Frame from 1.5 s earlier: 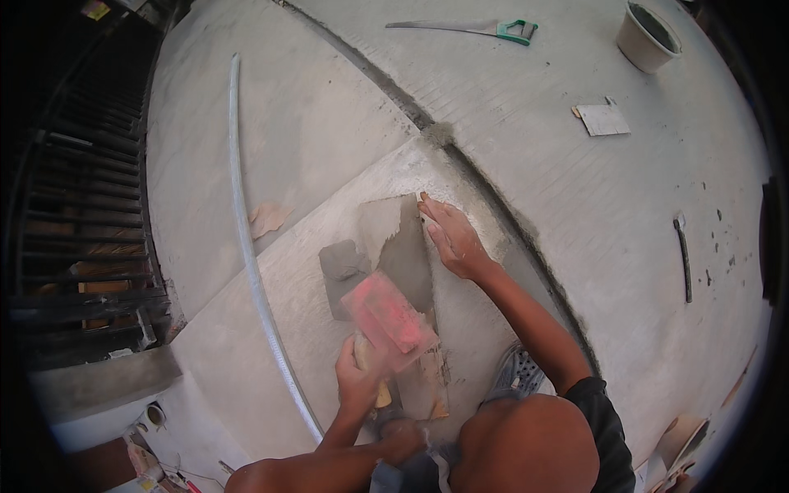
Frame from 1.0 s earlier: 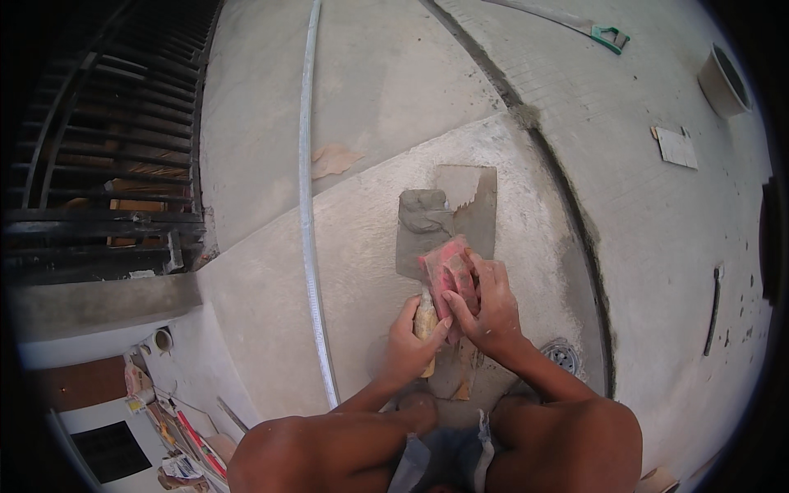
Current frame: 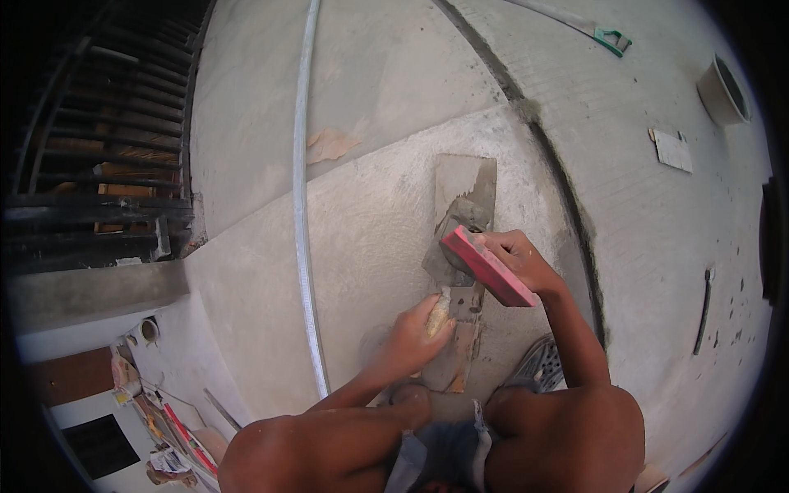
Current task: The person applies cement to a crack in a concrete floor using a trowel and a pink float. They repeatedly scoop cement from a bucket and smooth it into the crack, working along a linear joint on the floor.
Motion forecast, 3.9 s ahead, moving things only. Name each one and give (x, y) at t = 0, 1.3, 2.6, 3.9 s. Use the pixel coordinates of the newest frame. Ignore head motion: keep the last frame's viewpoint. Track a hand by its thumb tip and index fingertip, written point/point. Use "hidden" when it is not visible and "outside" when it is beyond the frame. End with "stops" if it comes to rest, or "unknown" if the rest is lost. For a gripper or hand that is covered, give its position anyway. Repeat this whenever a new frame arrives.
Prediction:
pink plastic float: (488, 266) (573, 231) (558, 277) (535, 256)
wooden-handled steel trowel: (449, 271) (509, 227) (458, 246) (470, 253)
left hand: (452, 321)/(446, 298) (491, 273)/(489, 259) (452, 309)/(452, 288) (461, 314)/(461, 292)
right hand: (477, 244)/(468, 254) (572, 198)/(559, 191) (564, 261)/(571, 242) (539, 238)/(544, 219)

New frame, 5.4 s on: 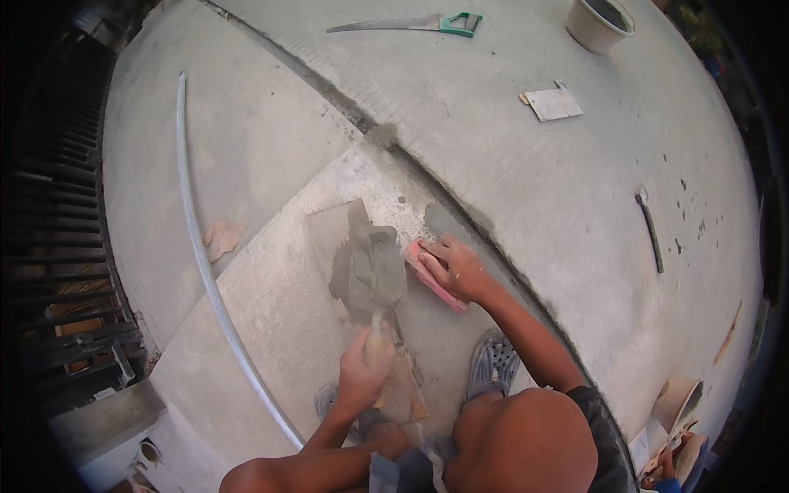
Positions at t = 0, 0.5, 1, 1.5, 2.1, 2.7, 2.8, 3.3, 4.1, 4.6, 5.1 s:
pink plastic float: (434, 275) (436, 225) (444, 305) (414, 317) (450, 304) (447, 301) (442, 303) (431, 305) (451, 214) (431, 219) (427, 229)
wooden-handled steel trowel: (376, 290) (379, 283) (367, 282) (377, 298) (387, 303) (385, 305) (381, 303) (369, 289) (366, 294) (375, 295) (362, 289)
left hand: (388, 348)/(383, 324) (391, 344)/(384, 320) (378, 344)/(369, 322) (389, 357)/(381, 336) (390, 363)/(386, 345) (376, 364)/(378, 341) (374, 362)/(379, 342) (377, 342)/(377, 325) (353, 346)/(368, 326) (367, 354)/(377, 335) (360, 349)/(367, 329)
right hand: (429, 251)/(428, 232) (426, 218)/(429, 200) (438, 278)/(420, 282) (416, 291)/(402, 292) (436, 286)/(424, 287) (420, 308)/(407, 303) (419, 308)/(408, 303) (413, 291)/(404, 286) (443, 192)/(438, 193) (427, 204)/(425, 193) (420, 211)/(414, 200)

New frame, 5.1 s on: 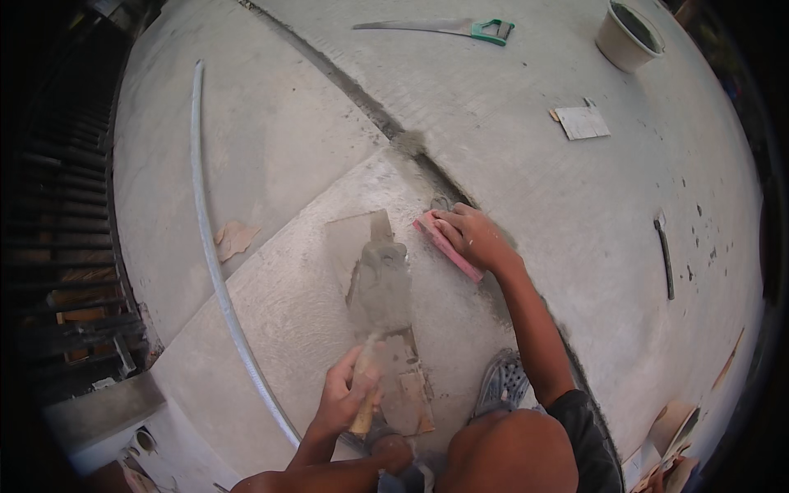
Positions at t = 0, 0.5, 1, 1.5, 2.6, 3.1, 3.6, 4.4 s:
pink plastic float: (448, 244) (433, 238) (430, 214) (422, 228) (402, 329) (422, 312) (466, 301) (424, 204)
wooden-handled steel trowel: (380, 306) (375, 300) (375, 294) (356, 290) (377, 350) (379, 335) (368, 321) (367, 329)
left hand: (375, 368)/(382, 346) (374, 363)/(378, 340) (377, 359)/(377, 336) (364, 357)/(363, 332) (373, 390)/(373, 375) (376, 384)/(377, 363) (370, 381)/(370, 364) (370, 385)/(370, 379)
right hand: (442, 226)/(435, 213) (428, 219)/(427, 203) (424, 202)/(424, 185) (416, 205)/(415, 192) (376, 333)/(358, 321) (396, 304)/(390, 294) (459, 276)/(447, 283) (415, 189)/(421, 177)

